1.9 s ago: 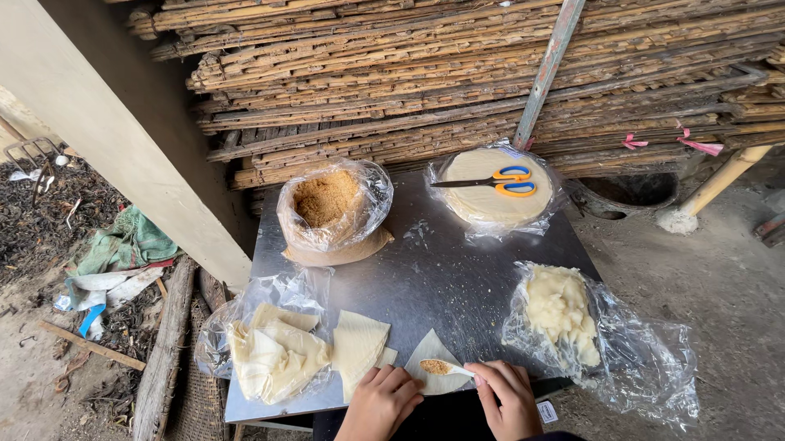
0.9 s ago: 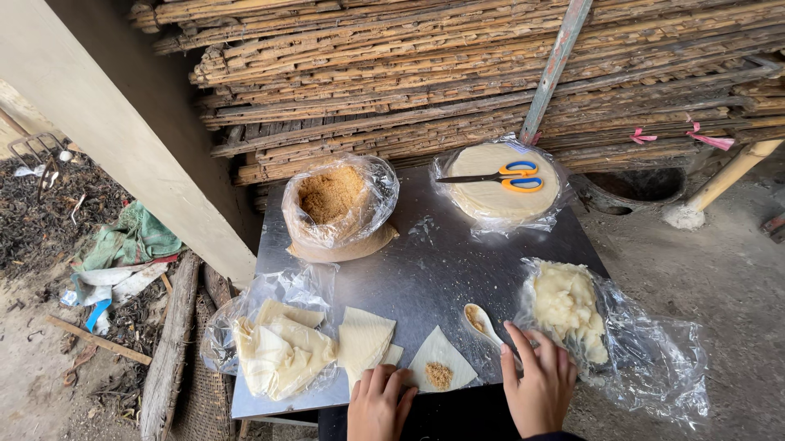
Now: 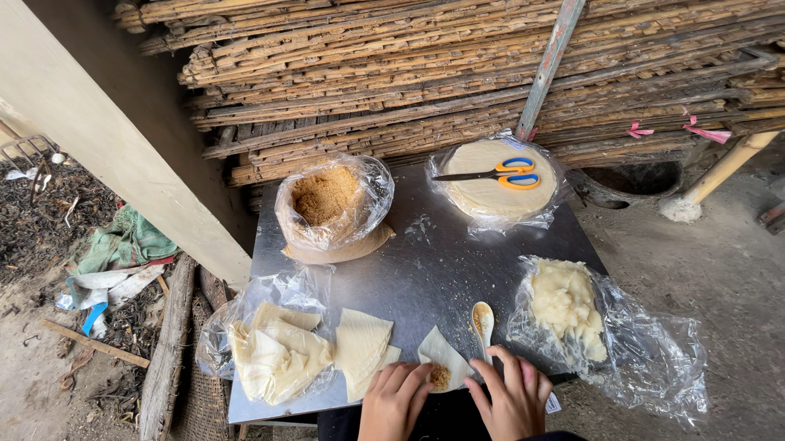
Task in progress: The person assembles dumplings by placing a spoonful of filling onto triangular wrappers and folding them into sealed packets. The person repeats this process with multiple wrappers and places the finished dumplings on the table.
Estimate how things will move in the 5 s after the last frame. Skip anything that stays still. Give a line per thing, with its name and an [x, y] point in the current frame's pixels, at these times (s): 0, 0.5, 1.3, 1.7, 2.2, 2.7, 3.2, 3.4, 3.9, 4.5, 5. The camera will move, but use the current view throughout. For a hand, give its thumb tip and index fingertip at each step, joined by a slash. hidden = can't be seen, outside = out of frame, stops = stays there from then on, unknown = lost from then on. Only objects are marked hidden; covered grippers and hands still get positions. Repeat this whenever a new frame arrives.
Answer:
triangular wrapper with brown filling: [442, 363] [440, 362] [437, 349] stops
left hand: [428, 386]/[426, 367] [428, 403]/[435, 381] [428, 365]/[427, 361] [436, 370]/[431, 362] [435, 374]/[430, 363] [435, 368]/[432, 354] [434, 366]/[432, 357] [435, 366]/[432, 356] [433, 363]/[433, 346] stops
right hand: [470, 384]/[474, 360] [459, 383]/[462, 370] [444, 367]/[444, 362] [443, 361]/[442, 353] [450, 362]/[444, 356] [451, 370]/[441, 351] [446, 371]/[442, 350] [453, 369]/[443, 351] [450, 365]/[441, 345] [443, 358]/[441, 336] [442, 362]/[444, 341]

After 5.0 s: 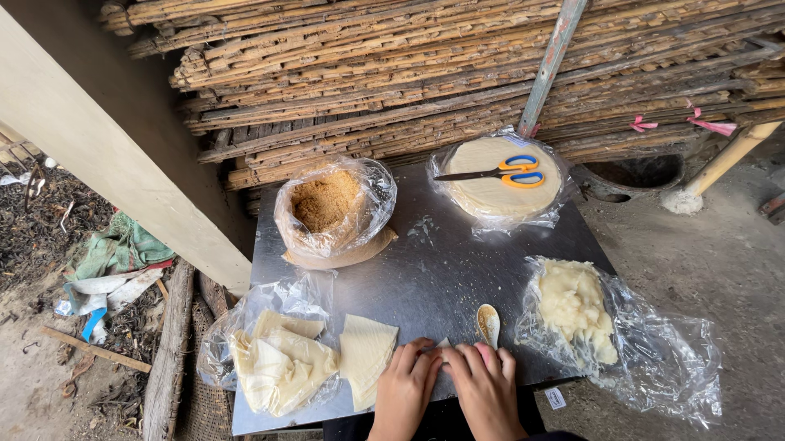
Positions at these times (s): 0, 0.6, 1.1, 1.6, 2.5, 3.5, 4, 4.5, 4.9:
thin triangular wrapper: hidden hidden hidden hidden hidden [370, 366] [398, 384] [412, 386] [444, 357]
left hand: [438, 362]/[436, 349] [439, 366]/[437, 351] [439, 364]/[438, 343] [443, 349]/[438, 325] outside [367, 398]/[353, 374] [401, 388]/[397, 376] [410, 398]/[406, 367] [382, 400]/[367, 362]
right hand: [446, 366]/[447, 344] [449, 367]/[449, 345] [452, 362]/[449, 342] [479, 367]/[483, 339] [491, 353]/[493, 344] [385, 354]/[380, 347] [416, 381]/[417, 374] [422, 385]/[424, 380] [468, 352]/[468, 329]

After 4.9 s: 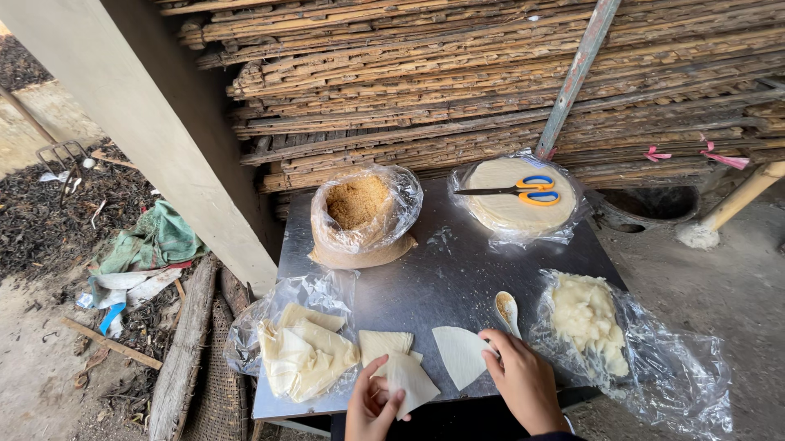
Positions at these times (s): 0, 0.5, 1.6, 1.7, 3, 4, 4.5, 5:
thin triangular wrapper: [462, 354] [449, 359] [428, 230] [422, 244] [433, 261] stops
thin triangular wrapper: [412, 382] [414, 381] [418, 391] [416, 390] [435, 356] [427, 285] [426, 285] [433, 283]
left hand: [400, 396]/[387, 359] [419, 410]/[421, 384] [411, 409]/[417, 387] [413, 408]/[419, 392] [417, 378]/[411, 357] [384, 385]/[382, 372] [378, 381]/[377, 371] [380, 372]/[376, 364]
right hand: [485, 351]/[486, 331] [459, 386]/[449, 377] [439, 247]/[441, 247] [430, 254]/[432, 258] [448, 336]/[446, 334] [442, 300]/[444, 294] [435, 313]/[432, 299] [393, 369]/[388, 358]

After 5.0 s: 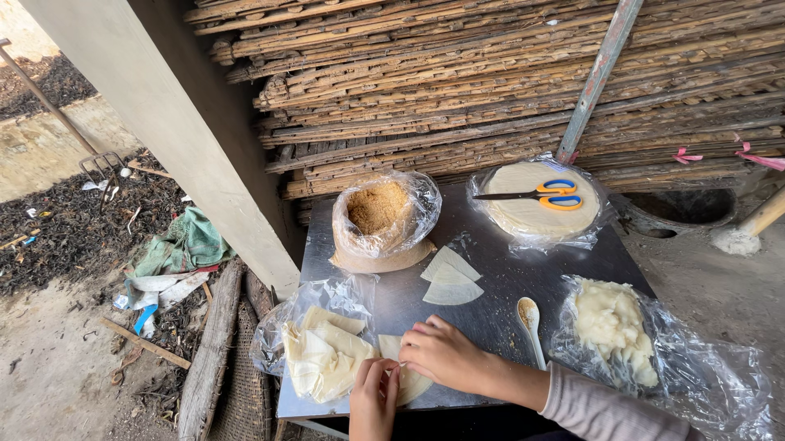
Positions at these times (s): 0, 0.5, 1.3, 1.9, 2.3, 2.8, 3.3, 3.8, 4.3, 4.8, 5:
thin triangular wrapper: [399, 363] [438, 315] [442, 303] [447, 309] [452, 301] stops
thin triangular wrapper: hidden [450, 353] [450, 353] [450, 353] [443, 378] [460, 325] [454, 329] [457, 327] [454, 325] [444, 328] [446, 328]
left hand: [397, 371]/[393, 363] [406, 376]/[399, 359] [441, 381]/[436, 372] [438, 379]/[433, 370] [424, 372]/[425, 370] [428, 377]/[418, 363] [406, 380]/[400, 365] [400, 375]/[397, 371] stops
right hand: [410, 368]/[405, 358] [440, 303]/[436, 301] [452, 302]/[460, 303] [457, 323]/[460, 311] [469, 383]/[443, 344] [470, 322]/[469, 318] [448, 340]/[448, 324] [462, 353]/[463, 339] [456, 348]/[455, 339] [447, 354]/[450, 348] [459, 350]/[459, 347]

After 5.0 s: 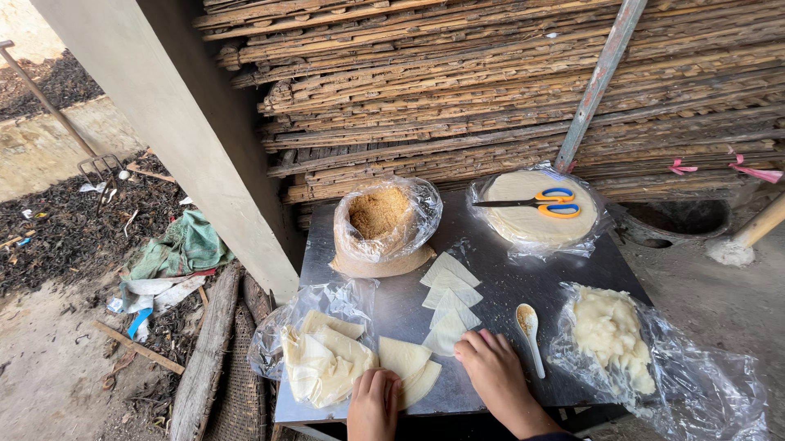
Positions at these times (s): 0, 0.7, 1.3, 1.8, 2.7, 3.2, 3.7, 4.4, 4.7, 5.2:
left hand: [397, 382]/[394, 378] [399, 376]/[394, 368] [403, 385]/[397, 377] [398, 380]/[393, 375] [408, 383]/[397, 365] [442, 401]/[443, 391] [412, 386]/[408, 369] [403, 383]/[396, 378] [405, 378]/[399, 373] [391, 365]/[389, 361]
right hand: [458, 356]/[459, 353] [417, 371]/[417, 354] [459, 354]/[460, 344] [458, 376]/[458, 358] [457, 353]/[458, 345] [471, 399]/[471, 388] [471, 425]/[466, 389] [471, 422]/[465, 402] [470, 422]/[466, 407] [440, 415]/[439, 383]

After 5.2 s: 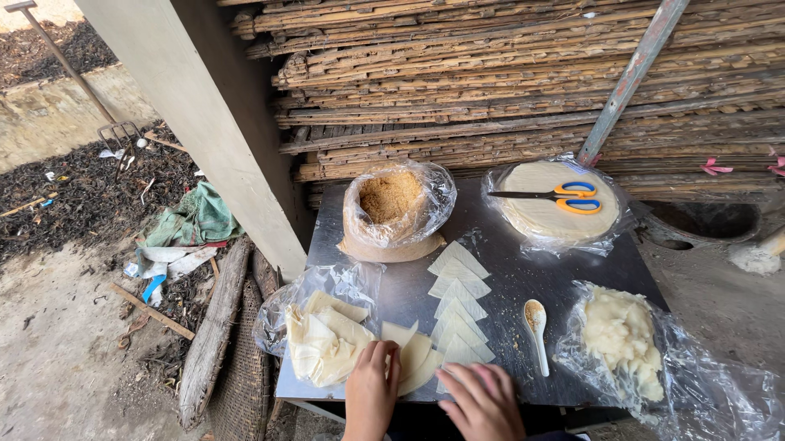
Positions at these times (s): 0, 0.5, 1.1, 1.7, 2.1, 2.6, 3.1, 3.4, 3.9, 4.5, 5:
thin triangular wrapper: hidden [400, 363] [454, 378] [471, 387] stops
left hand: [396, 354]/[394, 349] [331, 337]/[326, 332] [439, 398]/[440, 384] [458, 409]/[462, 398] [455, 414]/[461, 395] [451, 407]/[456, 394] [457, 415]/[458, 391] [465, 404]/[459, 389] [458, 396]/[461, 383] stops
right hand: [443, 406]/[444, 374] [414, 405]/[413, 367] [467, 393]/[466, 362] [494, 404]/[491, 392] [498, 407]/[491, 392] [521, 411]/[507, 385] [639, 404]/[628, 359] [632, 398]/[615, 354] [625, 393]/[613, 355] [642, 400]/[631, 361] [633, 398]/[619, 365]

